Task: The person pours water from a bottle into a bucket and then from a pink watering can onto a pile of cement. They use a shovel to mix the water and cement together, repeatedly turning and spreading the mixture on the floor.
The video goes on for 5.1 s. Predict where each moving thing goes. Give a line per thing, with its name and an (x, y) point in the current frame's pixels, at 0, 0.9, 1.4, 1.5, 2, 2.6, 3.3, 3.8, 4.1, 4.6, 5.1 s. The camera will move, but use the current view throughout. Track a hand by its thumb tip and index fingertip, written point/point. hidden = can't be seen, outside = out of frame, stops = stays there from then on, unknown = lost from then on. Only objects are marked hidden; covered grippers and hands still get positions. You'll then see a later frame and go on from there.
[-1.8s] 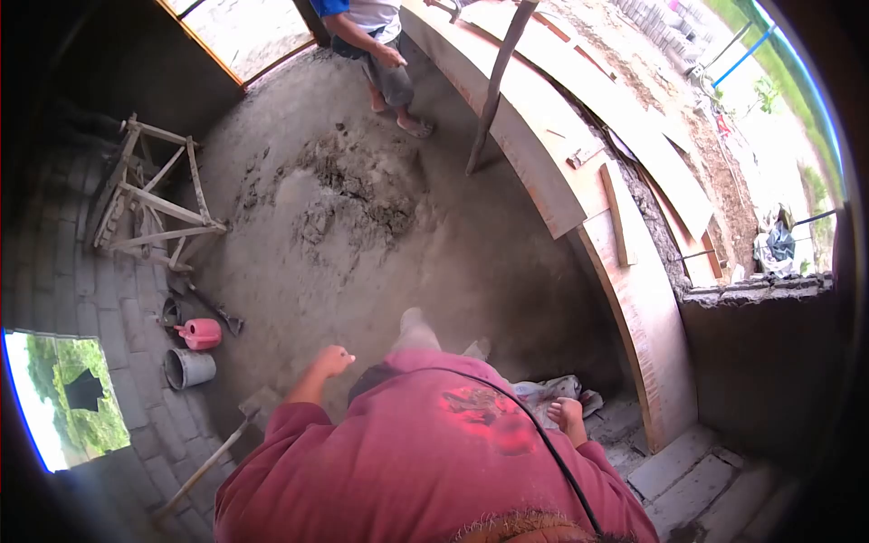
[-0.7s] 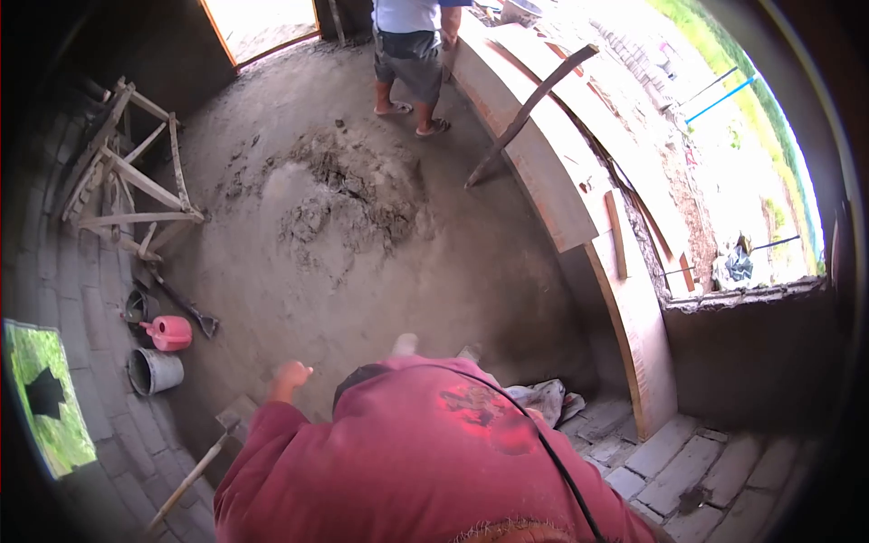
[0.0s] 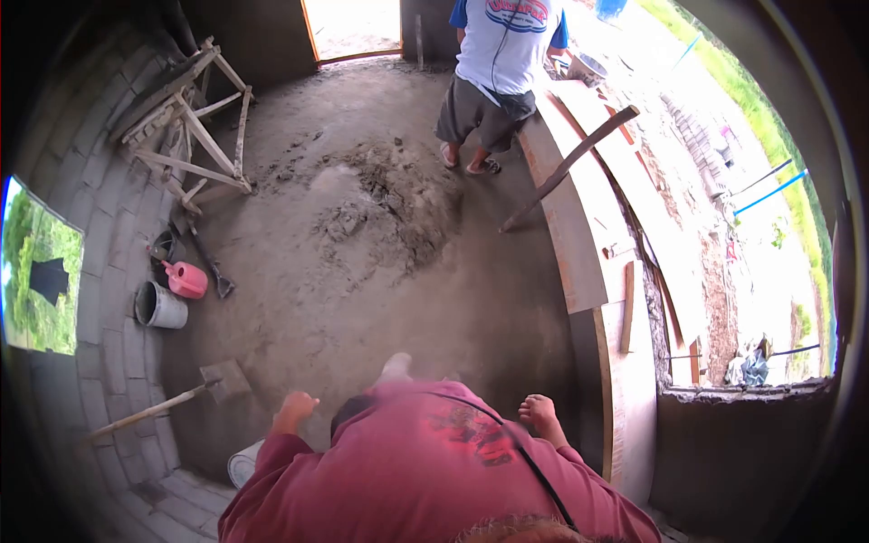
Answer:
long wooden-handled shovel (hoe): (160, 407) (160, 407) (160, 407) (160, 407) (160, 407) (160, 407) (160, 407) (160, 407) (160, 407) (143, 419) (146, 426)
left hand: (319, 401)/(309, 403) (272, 437)/(273, 443) (256, 458)/(259, 463) (251, 456)/(255, 460) (219, 469)/(226, 475) (158, 451)/(160, 455) (174, 423)/(175, 424) (194, 412)/(193, 404) (184, 431)/(186, 428) (123, 409)/(120, 404) (124, 422)/(122, 418)
right hand: (529, 397)/(529, 400) (446, 396)/(449, 400) (383, 358)/(383, 360) (372, 349)/(372, 352) (233, 298)/(238, 295) (234, 397)/(239, 393) (258, 428)/(270, 424) (245, 416)/(257, 411) (243, 426)/(254, 424) (246, 400)/(249, 395) (200, 422)/(209, 422)

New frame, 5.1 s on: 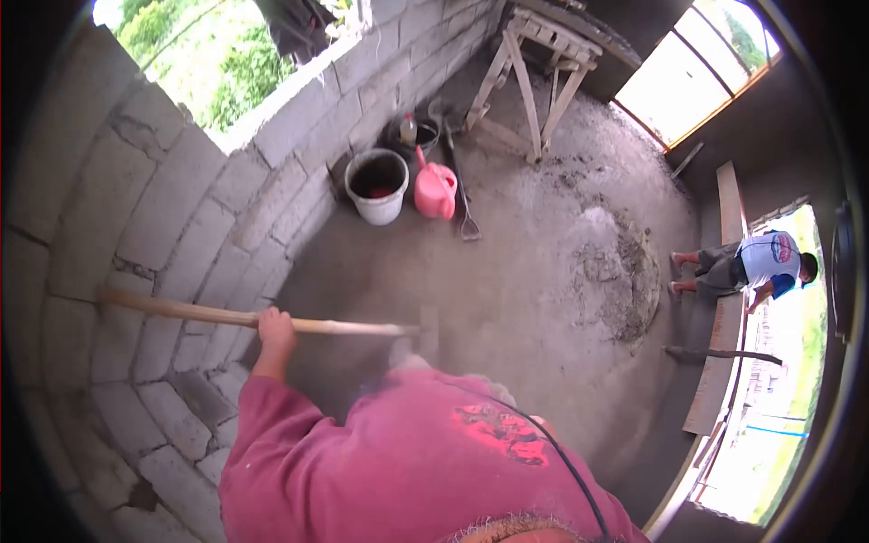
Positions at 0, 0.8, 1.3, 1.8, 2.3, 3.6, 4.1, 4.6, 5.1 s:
long wooden-handled shovel (hoe): (272, 320) (317, 322) (309, 321) stops
clear plastic bottle with red cap: (407, 130) (407, 130) (407, 130) (407, 130) (410, 129) (568, 4) outside hidden hidden
left hand: (288, 330)/(284, 321) (431, 291)/(417, 284) (434, 237)/(417, 239) (441, 119)/(431, 123) (416, 115)/(408, 116) outside (449, 136)/(432, 140) unknown
right hand: (528, 419)/(527, 419) (625, 317)/(622, 317) (590, 220)/(588, 217) (538, 153)/(540, 152) (543, 140)/(545, 142) outside outside unknown

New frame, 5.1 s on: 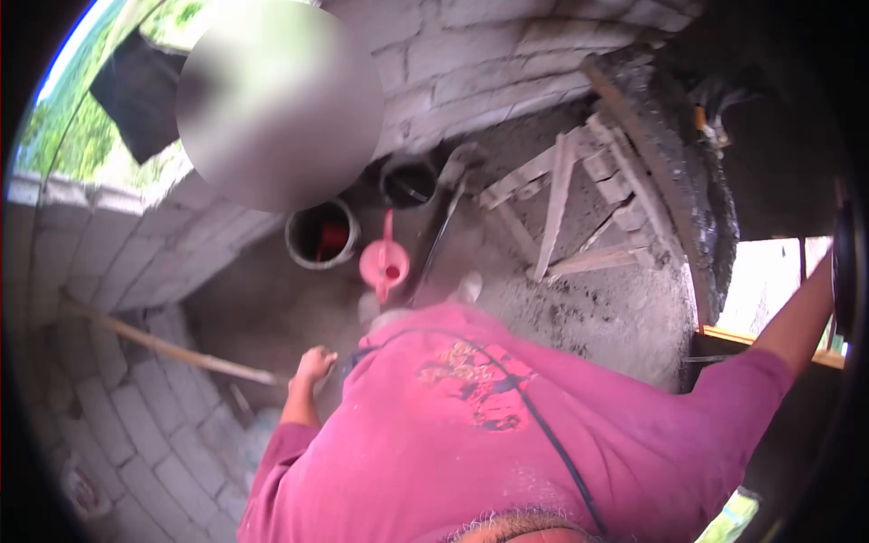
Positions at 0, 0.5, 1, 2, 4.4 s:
left hand: (336, 356)/(329, 358) (335, 332)/(326, 331) (330, 362)/(323, 364) (324, 367)/(315, 368) (483, 380)/(473, 371)

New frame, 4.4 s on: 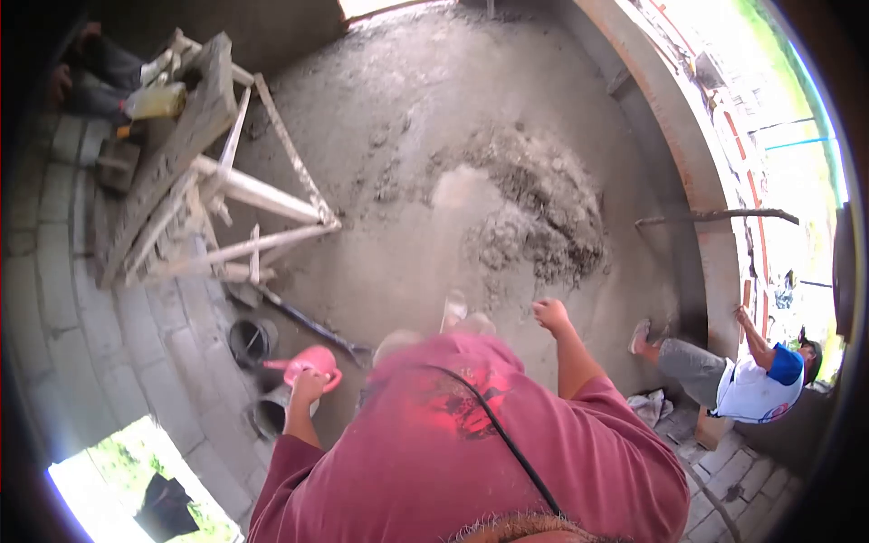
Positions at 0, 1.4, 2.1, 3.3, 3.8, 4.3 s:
short flat wooden strip: (490, 8) (490, 8) outside outside hidden hidden
left hand: (326, 374)/(322, 377) (378, 42)/(367, 52) outside (530, 37)/(537, 44) (505, 19)/(512, 24) outside/(488, 2)
right hand: (532, 309)/(534, 308) outside outside outside unknown

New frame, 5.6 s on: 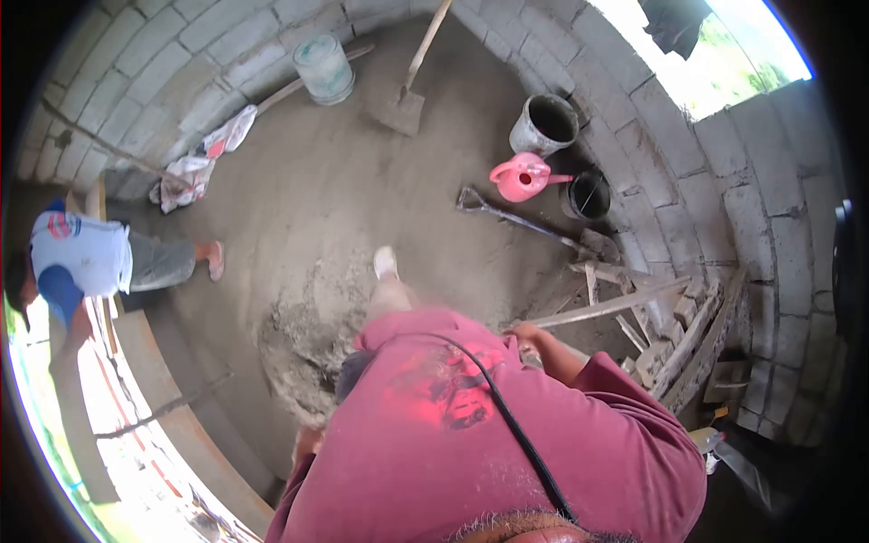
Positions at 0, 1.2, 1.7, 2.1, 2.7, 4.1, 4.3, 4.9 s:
long wooden-handled shovel (hoe): (425, 43) outside (440, 11) (420, 17) (358, 48) (308, 288) (323, 282) (348, 250)
left hand: (325, 425)/(324, 424) (451, 11)/(457, 9) (445, 3)/(445, 4) (426, 3)/outside (346, 22)/(356, 23) (315, 163)/(332, 179) (334, 175)/(353, 196) (384, 104)/(407, 131)
right hand: (505, 335)/(509, 337) (494, 207)/(493, 215) (387, 181)/(382, 189) (288, 191)/(283, 200) (225, 186)/(226, 188) (314, 327)/(313, 324) (320, 327)/(319, 325) (342, 293)/(341, 291)

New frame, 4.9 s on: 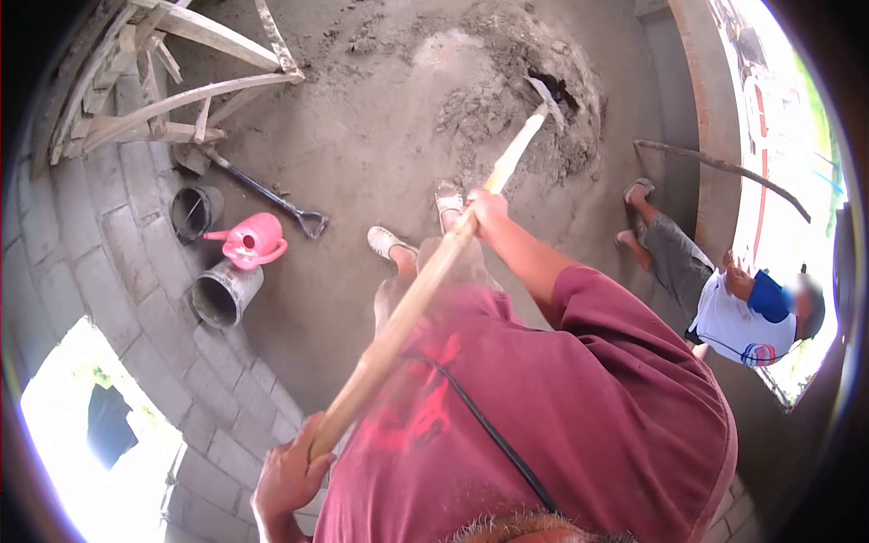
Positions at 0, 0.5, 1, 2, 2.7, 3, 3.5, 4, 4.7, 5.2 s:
long wooden-handled shovel (hoe): (437, 266) (419, 251) (454, 215) (485, 243) (455, 276) (428, 295) (320, 325) (250, 341) (272, 313) (327, 277)
pink watering can: (253, 240) (253, 240) (253, 240) (253, 240) (253, 240) (253, 240) (253, 240) (253, 240) (269, 229) (364, 161)
left hand: (335, 451)/(320, 410) (287, 499)/(253, 450) (337, 393)/(315, 346) (375, 453)/(353, 413) outside/(277, 513) (340, 510)/(308, 488) (254, 425)/(239, 405) (252, 381)/(248, 370) (253, 370)/(248, 360) (258, 379)/(250, 364)
right hand: (472, 194)/(473, 196) (444, 193)/(446, 197) (498, 143)/(499, 146) (504, 170)/(505, 173) (465, 205)/(466, 209) (458, 199)/(458, 199) (399, 215)/(415, 226) (267, 268)/(264, 256) (257, 254)/(261, 249) (356, 165)/(356, 165)

